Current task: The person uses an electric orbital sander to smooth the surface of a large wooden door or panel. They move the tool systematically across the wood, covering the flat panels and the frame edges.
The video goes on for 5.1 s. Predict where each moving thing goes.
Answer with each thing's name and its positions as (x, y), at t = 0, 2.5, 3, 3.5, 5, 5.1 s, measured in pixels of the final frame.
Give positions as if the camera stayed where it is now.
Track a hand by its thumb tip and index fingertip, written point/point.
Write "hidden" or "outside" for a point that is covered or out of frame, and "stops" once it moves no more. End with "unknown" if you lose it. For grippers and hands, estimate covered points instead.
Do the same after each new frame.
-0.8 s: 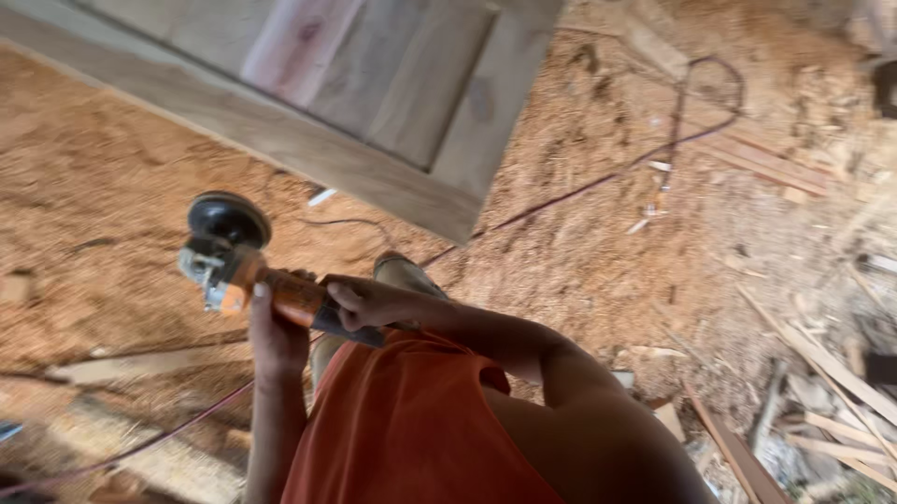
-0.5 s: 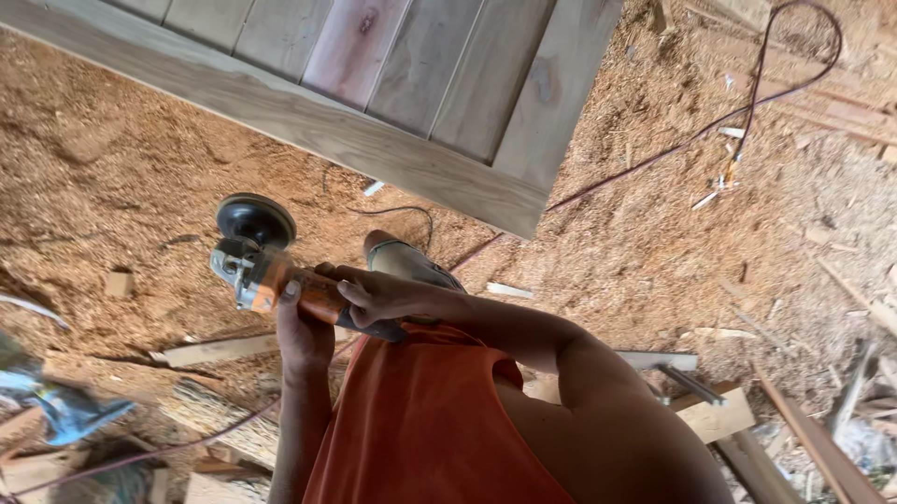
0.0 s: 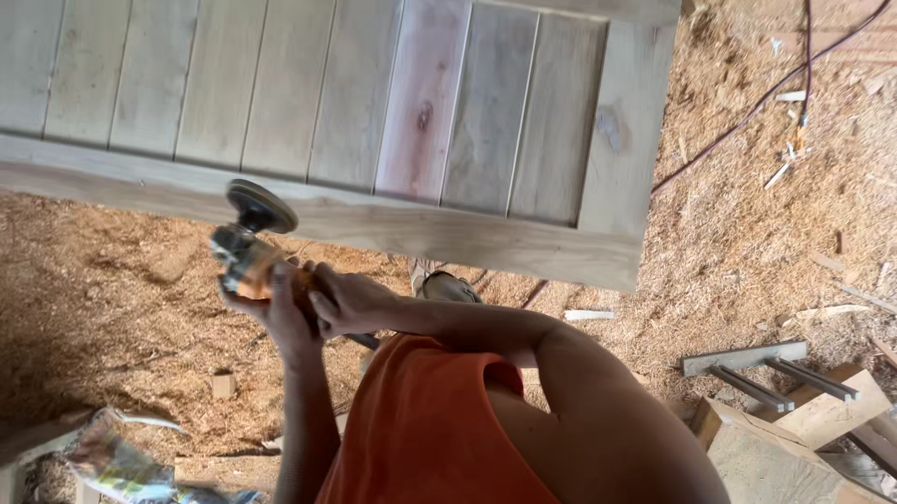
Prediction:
orange and black electric sander: (258, 269) (445, 105) (466, 91) (485, 76) outside outside
black power cord: hidden (344, 175) (350, 125) (356, 146) (333, 75) (330, 79)
left hand: (282, 269)/(224, 269) (429, 118)/(459, 90) unknown
right hand: (316, 327)/(311, 285) (351, 250)/(355, 248) (353, 244)/(359, 241) (354, 233)/(359, 231) (371, 176)/(366, 196) (371, 175)/(366, 196)

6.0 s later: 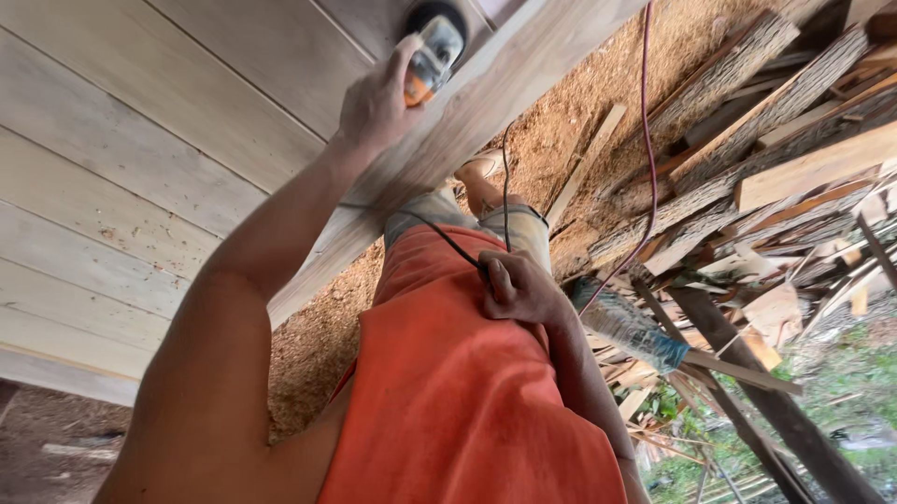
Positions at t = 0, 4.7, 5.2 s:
orange and black electric sander: (425, 76) hidden outside
black power cord: (428, 224) (372, 149) (392, 227)
right hand: (488, 267)/(495, 282) (499, 202)/(489, 186) (495, 155)/(477, 109)

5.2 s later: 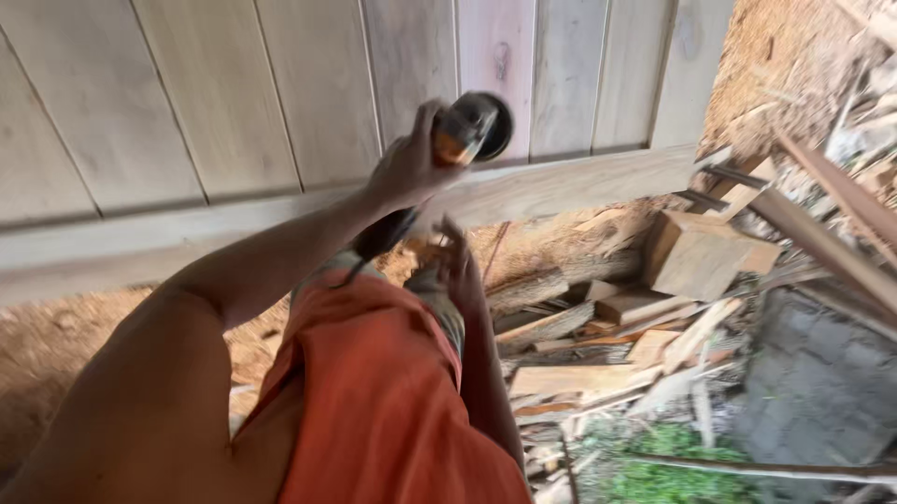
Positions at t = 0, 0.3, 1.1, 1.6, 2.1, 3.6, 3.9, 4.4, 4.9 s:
orange and black electric sander: (453, 144) (557, 168) (349, 165) (275, 206) (314, 70) (360, 163) (324, 171) (284, 62) (252, 22)
black power cord: (353, 273) (381, 276) (442, 283) (388, 286) (417, 237) (464, 252) (438, 258) (445, 225) (439, 185)
left hand: (463, 175)/(447, 115) (563, 207)/(516, 140) (356, 176)/(368, 169) (280, 206)/(292, 194) (306, 70)/(320, 68) (382, 149)/(379, 135) (337, 154)/(339, 145) (285, 50)/(299, 44) (237, 23)/(250, 9)
right hand: (444, 262)/(447, 227) (558, 212)/(558, 186) (382, 169)/(389, 153) (299, 202)/(309, 192) (358, 76)/(357, 46) (383, 155)/(385, 136) (346, 168)/(341, 145) (313, 52)/(318, 20) (285, 13)/outside

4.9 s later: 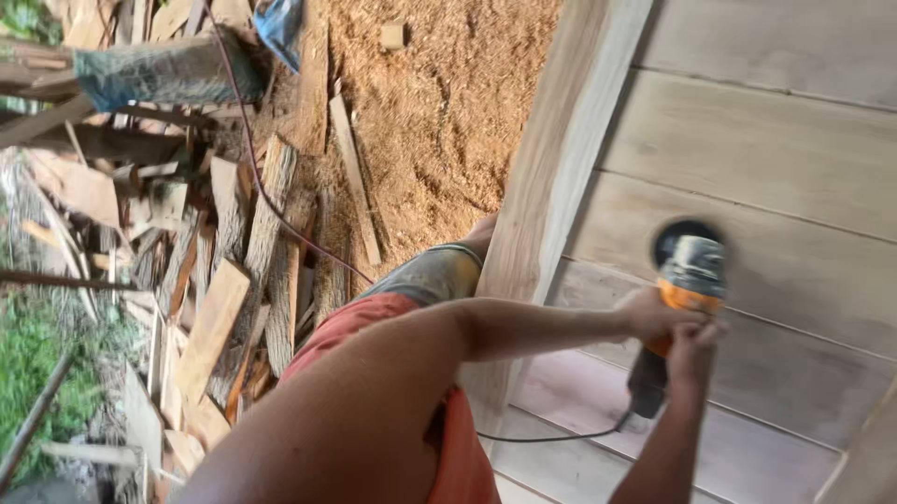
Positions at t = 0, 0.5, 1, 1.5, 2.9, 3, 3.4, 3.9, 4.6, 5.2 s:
orange and black electric sander: (687, 295) (625, 182) (573, 227) (622, 343) (771, 417) (744, 407) (582, 353) (792, 386) (603, 302) (775, 348)
black power cord: (554, 438) (481, 382) (490, 392) (509, 451) outside outside outside (586, 477) (529, 461) (559, 451)
left hand: (708, 327)/(703, 313) (634, 233)/(626, 230) (586, 249)/(582, 254) (645, 377)/(636, 368) (792, 461)/(772, 446) (764, 448)/(749, 436) (610, 383)/(609, 371) (824, 427)/(793, 413) (637, 328)/(636, 314) (791, 385)/(782, 371)
right hand: (688, 322)/(702, 316) (627, 211)/(650, 206) (573, 244)/(581, 239) (620, 359)/(637, 351) (757, 434)/(771, 425) (729, 422)/(739, 412) (586, 381)/(598, 366) (792, 404)/(808, 394) (605, 322)/(621, 315) (770, 373)/(777, 364)

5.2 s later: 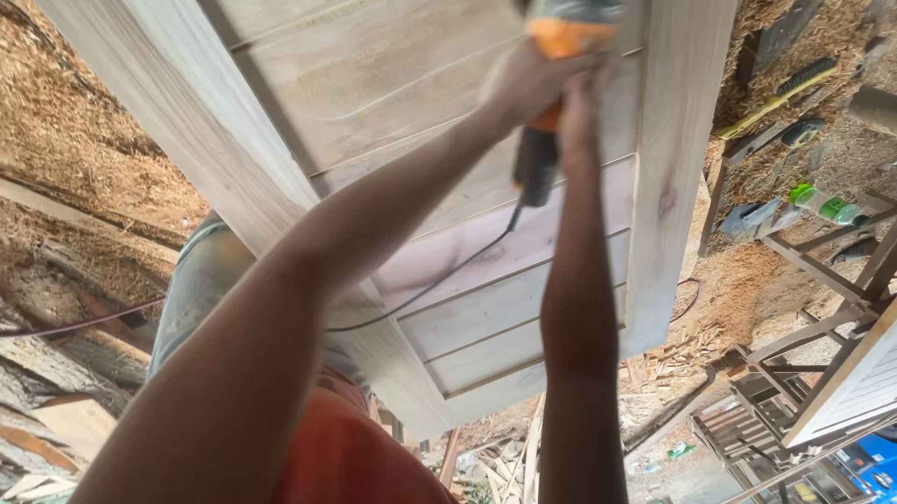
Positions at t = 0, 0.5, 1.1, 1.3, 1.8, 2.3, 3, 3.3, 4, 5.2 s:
orange and black electric sander: (568, 38) (500, 93) (255, 114) (325, 107) (592, 88) (608, 117) (353, 146) (301, 150) outside outside
black power cord: (432, 286) (427, 286) (342, 314) (343, 301) (470, 298) (502, 294) (369, 322) (326, 313) (299, 201) (310, 199)
left hand: (588, 69)/(580, 60) (518, 112)/(511, 105) (295, 117)/(301, 105) (353, 118)/(356, 108) (626, 115)/(618, 113) (636, 112)/(623, 113) (378, 161)/(379, 151) (325, 152)/(330, 145) outside outside
right hand: (577, 71)/(589, 58) (516, 116)/(534, 101) (298, 138)/(313, 111) (350, 136)/(369, 121) (596, 114)/(609, 90) (624, 104)/(618, 90) (378, 171)/(391, 159) (329, 157)/(340, 162) outside outside

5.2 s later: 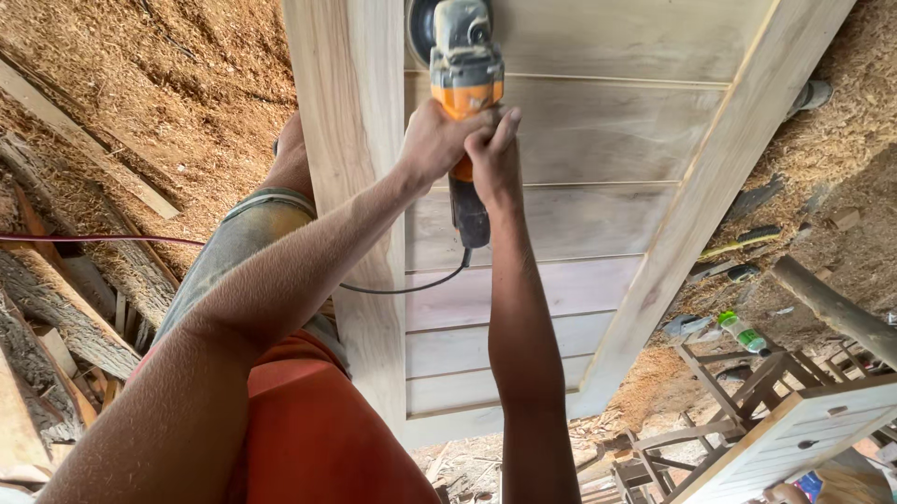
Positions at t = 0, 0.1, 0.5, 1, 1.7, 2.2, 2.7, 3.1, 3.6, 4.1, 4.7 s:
orange and black electric sander: (467, 95) (461, 110) (547, 102) (648, 121) (665, 147) (725, 197) (668, 186) (497, 195) (738, 179) (510, 174) (579, 175)
black power cord: (409, 290) (413, 291) (439, 278) (516, 267) (539, 303) (596, 297) (522, 331) (471, 383) (580, 304) (488, 373) (493, 360)
left hand: (487, 118)/(483, 125) (488, 130)/(483, 137) (562, 128)/(554, 124) (667, 154)/(638, 149) (692, 174)/(673, 171) (776, 202)/(761, 189) (695, 218)/(672, 212) (539, 217)/(537, 204) (763, 210)/(723, 197) (557, 196)/(553, 183) (610, 200)/(605, 187)
right hand: (481, 122)/(482, 117) (481, 132)/(483, 128) (548, 128)/(565, 120) (642, 154)/(655, 145) (667, 170)/(682, 153) (768, 193)/(781, 183) (673, 212)/(678, 204) (513, 216)/(521, 201) (745, 205)/(751, 198) (519, 198)/(537, 180) (576, 202)/(580, 185)

